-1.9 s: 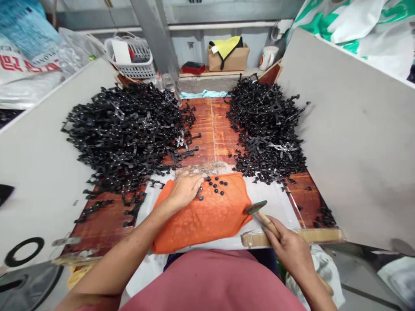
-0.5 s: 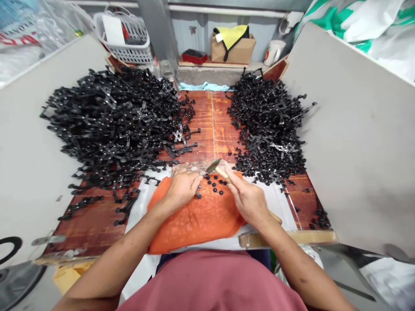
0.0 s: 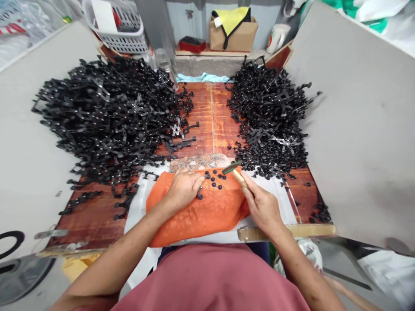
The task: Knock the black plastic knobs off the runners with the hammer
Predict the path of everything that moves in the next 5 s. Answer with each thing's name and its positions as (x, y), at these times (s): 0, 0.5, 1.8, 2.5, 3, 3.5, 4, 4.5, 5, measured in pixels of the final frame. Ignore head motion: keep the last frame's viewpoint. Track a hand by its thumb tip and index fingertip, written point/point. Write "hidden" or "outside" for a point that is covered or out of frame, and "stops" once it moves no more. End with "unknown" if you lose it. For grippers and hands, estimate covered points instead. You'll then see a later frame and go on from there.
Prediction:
hammer with green head and wooden handle: (244, 183) (242, 185) (234, 177) (225, 200) (255, 212) (253, 208) (237, 194) (241, 188) (245, 201)
black plastic runner with knobs: (200, 188) (198, 189) (202, 187) (210, 196) (207, 192) (209, 192) (208, 192) (214, 199) (215, 194)
left hand: (205, 180)/(200, 192) (203, 179)/(199, 191) (208, 186)/(204, 192) (210, 198)/(210, 208) (210, 189)/(202, 199) (212, 189)/(205, 199) (213, 190)/(208, 200) (221, 200)/(214, 198) (212, 196)/(212, 178)
right hand: (249, 192)/(244, 176) (248, 194)/(244, 178) (230, 188)/(225, 173) (222, 211)/(221, 211) (254, 221)/(252, 221) (255, 217)/(249, 212) (241, 203)/(234, 184) (233, 199)/(231, 189) (232, 208)/(236, 210)

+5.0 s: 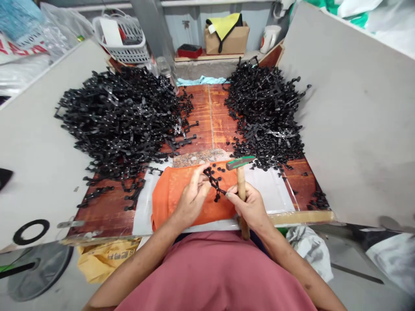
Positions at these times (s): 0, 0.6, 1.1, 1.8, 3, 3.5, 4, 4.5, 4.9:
hammer with green head and wooden handle: (242, 188) (254, 202) (250, 201) (242, 185) (240, 186) (246, 184) (294, 140) (303, 151) (259, 184)
black plastic runner with knobs: (215, 183) (212, 187) (214, 188) (214, 189) (216, 188) (212, 198) (206, 148) (201, 98) (201, 98)
left hand: (211, 184)/(212, 170) (214, 180)/(214, 180) (217, 182)/(217, 182) (216, 183)/(216, 182) (217, 184)/(216, 183) (224, 192)/(221, 192) (194, 155)/(187, 137) (221, 182)/(224, 175) (229, 182)/(237, 161)
right hand: (230, 195)/(235, 198) (254, 207)/(253, 210) (253, 207)/(249, 206) (247, 192)/(241, 176) (246, 193)/(239, 176) (247, 193)/(244, 180) (292, 148)/(293, 147) (293, 154)/(292, 153) (252, 189)/(251, 185)

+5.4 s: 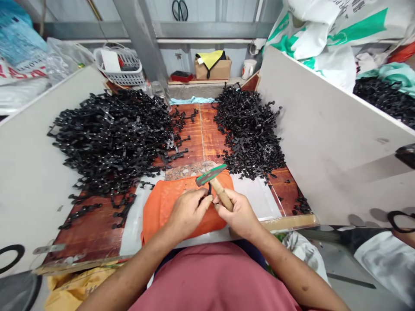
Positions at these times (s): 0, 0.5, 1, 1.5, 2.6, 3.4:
hammer with green head and wooden handle: (223, 195) (232, 209) (232, 209) (225, 181) (235, 192) (231, 209)
black plastic runner with knobs: (207, 192) (191, 184) (193, 185) (192, 184) (189, 181) (197, 184)
left hand: (213, 201)/(214, 207) (191, 182)/(187, 192) (195, 182)/(193, 190) (196, 182)/(196, 190) (188, 186)/(195, 183) (197, 185)/(198, 190)
right hand: (219, 210)/(217, 208) (237, 216)/(232, 212) (235, 214)/(229, 208) (230, 188)/(222, 173) (238, 201)/(234, 187) (236, 217)/(230, 203)

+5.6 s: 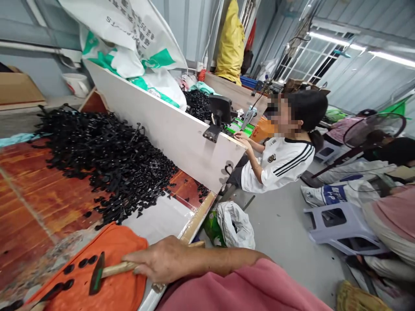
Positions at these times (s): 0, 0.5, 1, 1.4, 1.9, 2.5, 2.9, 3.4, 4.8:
hammer with green head and wooden handle: (130, 267) (128, 268) (132, 263) (131, 264) (131, 264) (112, 253) (104, 247) (109, 247) (127, 257)
black plastic runner with knobs: hidden hidden (29, 302) (26, 310) (37, 306) (41, 304) (41, 305) (36, 308) (37, 309)
right hand: (134, 279)/(124, 266) (133, 280)/(125, 271) (136, 275)/(125, 269) (142, 267)/(129, 258) (143, 266)/(130, 257) (127, 260)/(109, 247) (115, 260)/(92, 248) (124, 248)/(103, 233) (139, 260)/(123, 249)

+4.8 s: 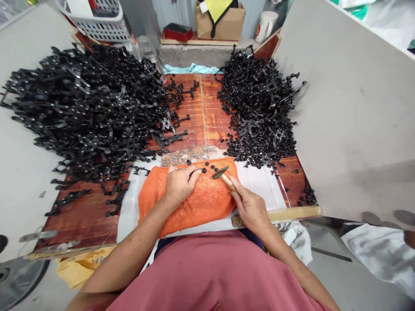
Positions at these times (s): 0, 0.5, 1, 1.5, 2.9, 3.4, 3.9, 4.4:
hammer with green head and wooden handle: (233, 187) (230, 173) (228, 175) (225, 176) (237, 194) (237, 194) (237, 194) (233, 167)
black plastic runner with knobs: (195, 172) (197, 172) (198, 173) (188, 182) (200, 168) (203, 169) stops
left hand: (202, 174)/(202, 178) (202, 175)/(202, 177) (203, 175)/(201, 179) (185, 172)/(200, 170) (200, 160)/(202, 164) stops
right hand: (238, 197)/(233, 180) (235, 184)/(228, 166) (234, 186)/(226, 167) (231, 185)/(223, 168) (243, 203)/(237, 189) (243, 204)/(236, 188) (242, 203)/(236, 188) (240, 177)/(233, 159)

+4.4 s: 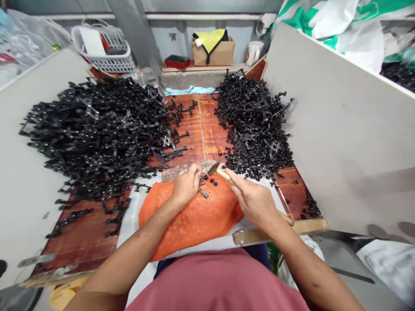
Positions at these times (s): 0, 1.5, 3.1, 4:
hammer with green head and wooden handle: (231, 181) (279, 185) (208, 188) (207, 191)
black plastic runner with knobs: hidden hidden (141, 197) (169, 216)
right hand: (238, 190)/(230, 173) (281, 190)/(279, 191) (209, 192)/(209, 191) (208, 190)/(208, 193)

